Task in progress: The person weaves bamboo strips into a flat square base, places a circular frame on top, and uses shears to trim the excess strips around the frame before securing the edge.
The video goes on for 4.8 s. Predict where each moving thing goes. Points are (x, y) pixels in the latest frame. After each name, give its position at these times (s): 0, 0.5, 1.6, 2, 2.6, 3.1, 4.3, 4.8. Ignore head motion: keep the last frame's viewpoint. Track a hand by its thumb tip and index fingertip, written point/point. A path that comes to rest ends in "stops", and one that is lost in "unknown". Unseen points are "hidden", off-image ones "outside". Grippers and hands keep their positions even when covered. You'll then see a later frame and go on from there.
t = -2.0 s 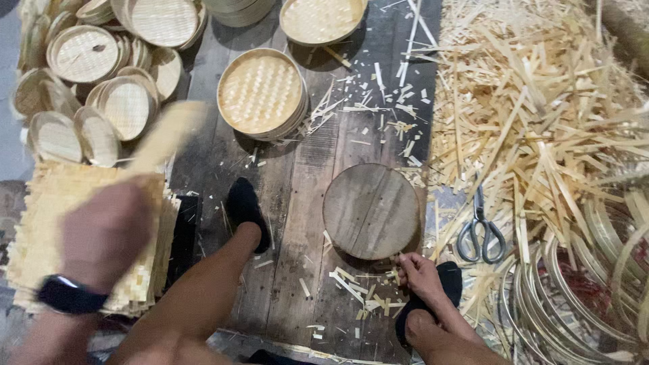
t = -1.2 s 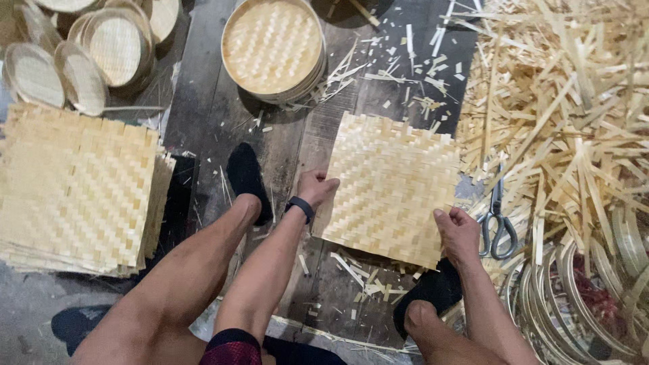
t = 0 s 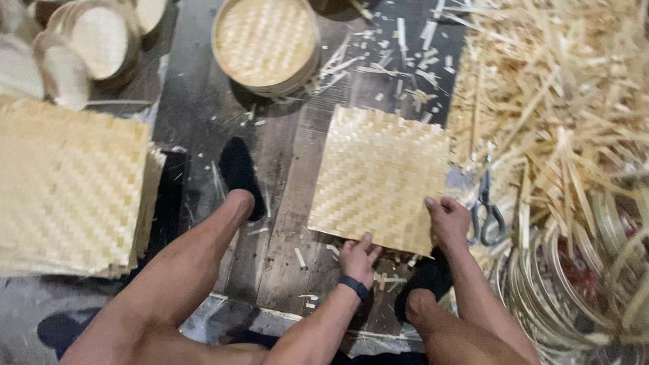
square woven bamboo mat: (380, 182) (391, 182) (403, 180) stops
thin bamboo hoop: hidden hidden (535, 215) (472, 169) (446, 288) (491, 355) (428, 232) (420, 194)
left hand: (367, 234)/(365, 237) (368, 236)/(369, 235) (438, 167)/(464, 173) (471, 248)/(484, 214) (433, 232)/(441, 220) (430, 195)/(420, 248) (372, 143)/(364, 167) (344, 131)/(340, 151)
right hand: (429, 201)/(434, 209) (447, 207)/(458, 200) (581, 348)/(568, 321) (475, 249)/(496, 200) (454, 242)/(476, 229) (424, 260)/(453, 259) (525, 182)/(533, 224) (543, 174)/(528, 213)

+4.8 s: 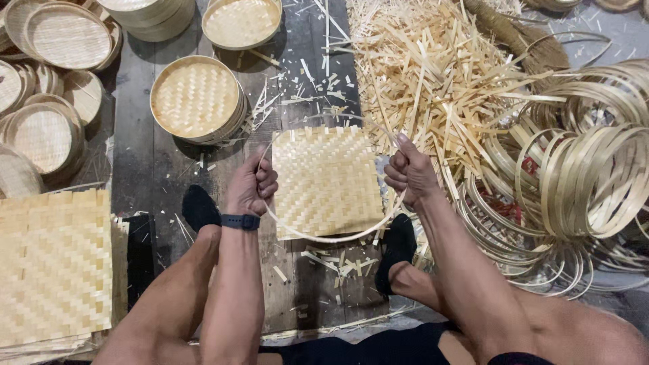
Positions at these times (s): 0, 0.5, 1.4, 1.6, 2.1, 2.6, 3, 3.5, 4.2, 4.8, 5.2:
thin bamboo hoop: (333, 177) (324, 175) (323, 184) (324, 187) (324, 190) (322, 189) (322, 197) (330, 195) stops
left hand: (259, 148)/(261, 164) (272, 172)/(269, 170) (280, 191)/(274, 187) (280, 193)/(275, 188) (279, 195)/(275, 192) (278, 197)/(273, 194) (280, 197)/(276, 196) (317, 146)/(316, 144) stops
right hand: (404, 135)/(407, 165) (375, 164)/(376, 162) (365, 173)/(370, 168) (365, 174)/(371, 169) (366, 177)/(371, 173) (366, 176)/(370, 174) (363, 180)/(368, 176) (314, 235)/(315, 197) (314, 233)/(311, 198) (310, 237)/(313, 198) (312, 230)/(313, 200)

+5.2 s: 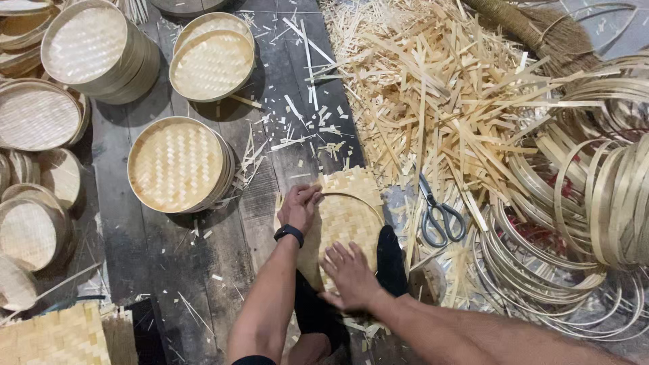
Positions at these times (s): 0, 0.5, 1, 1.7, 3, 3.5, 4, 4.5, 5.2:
square woven bamboo mat: (339, 228) (336, 245) (335, 244) (339, 249) (331, 234) (326, 244) (337, 245) (333, 255) (335, 252)
thin bamboo hoop: (339, 243) (336, 248) (336, 246) (339, 250) (332, 237) (326, 246) (336, 238) (332, 251) (332, 248)
round wooden mold with block base: hidden hidden hidden hidden hidden hidden (336, 238) (332, 251) (335, 249)
large metal shears: (436, 211) (436, 211) (436, 211) (436, 211) (436, 211) (436, 211) (436, 211) (422, 222) (407, 222)
left hand: (318, 195)/(317, 188) (320, 191)/(318, 197) (320, 188)/(317, 199) (293, 205)/(286, 205) (281, 251)/(277, 253) (270, 243)/(278, 246) (270, 234)/(278, 228) (356, 248)/(309, 223) (359, 238)/(334, 193)
right hand: (328, 294)/(324, 258) (328, 192)/(329, 191) (352, 192)/(362, 201) (303, 200)/(317, 200) (451, 225)/(454, 219) (362, 233)/(369, 223) (395, 220)/(384, 220) (426, 248)/(436, 229) (396, 240)/(407, 249)

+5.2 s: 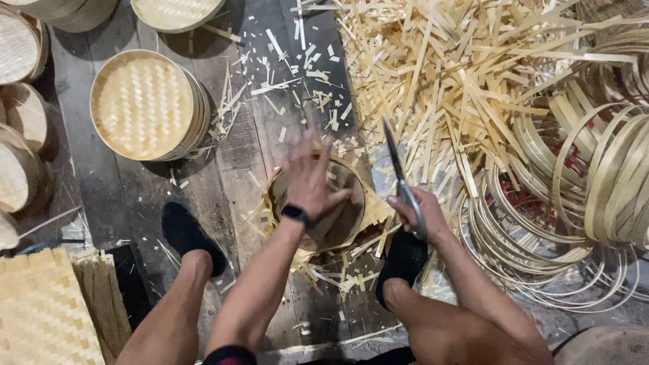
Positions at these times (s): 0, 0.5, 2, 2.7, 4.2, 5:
square woven bamboo mat: (319, 208) (321, 208) (310, 216) (311, 220) (315, 212) (310, 209)
thin bamboo hoop: (317, 203) (321, 204) (311, 212) (312, 215) (317, 211) (315, 209)
large metal shears: (402, 182) (380, 203) (358, 200) (355, 205) (372, 178) (382, 180)
left hand: (348, 194)/(323, 143) (353, 190)/(331, 175) (315, 235)/(316, 187) (312, 231)/(315, 186) (329, 233)/(318, 179) (337, 230)/(303, 176)
right hand: (388, 200)/(399, 209) (364, 210)/(376, 203) (348, 204)/(357, 214) (351, 212)/(360, 223) (379, 189)/(395, 177) (391, 188)/(403, 177)

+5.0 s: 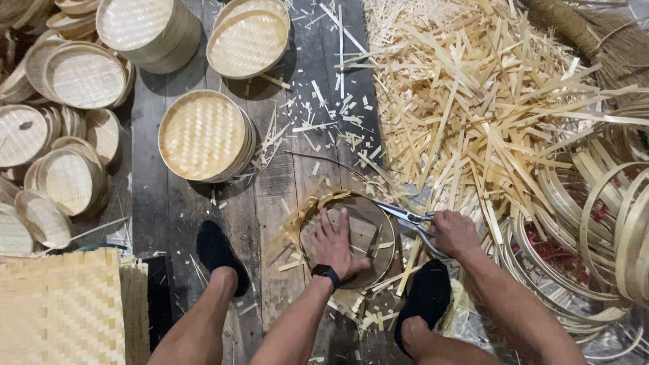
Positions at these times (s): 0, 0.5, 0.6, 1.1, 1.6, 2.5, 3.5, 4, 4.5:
left hand: (367, 264)/(340, 209) (358, 273)/(354, 213) (359, 273)/(355, 213) (378, 242)/(330, 210) (374, 259)/(348, 209) (383, 240)/(341, 206) (375, 273)/(371, 217) (377, 246)/(330, 209) (372, 265)/(345, 209)
right hand: (423, 229)/(435, 220) (415, 229)/(430, 219) (408, 229)/(426, 222) (406, 227)/(423, 215) (418, 228)/(429, 227) (415, 233)/(430, 222) (411, 233)/(431, 233) (417, 232)/(429, 223) (413, 234)/(422, 220)

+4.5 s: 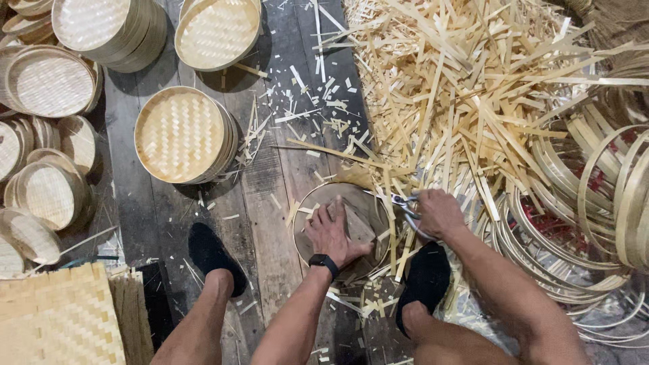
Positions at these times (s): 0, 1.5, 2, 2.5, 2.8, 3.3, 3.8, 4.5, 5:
thin bamboo hoop: (342, 232) (340, 231) (341, 230) (344, 235) (345, 237) (347, 241) (351, 233) (340, 225) (332, 204)
round wooden mold with block base: (342, 231) (340, 231) (343, 233) (345, 242) (345, 240) (346, 242) (349, 230) (338, 225) (337, 207)
large metal shears: (406, 206) (416, 197) (443, 191) (441, 199) stops
left hand: (369, 250)/(337, 196) (360, 255)/(341, 202) (352, 190)/(343, 177) (364, 197)/(355, 192) (351, 181)/(346, 175) (307, 218)/(305, 218) (306, 236)/(314, 236) (328, 262)/(328, 261) (310, 239)/(310, 227)
right hand: (409, 215)/(417, 200) (421, 205)/(431, 201) (410, 215)/(419, 206) (384, 231)/(389, 231) (404, 222)/(403, 219) (390, 234)/(397, 229) (392, 235)/(394, 245) (383, 241)/(384, 245) (357, 248)/(392, 179)

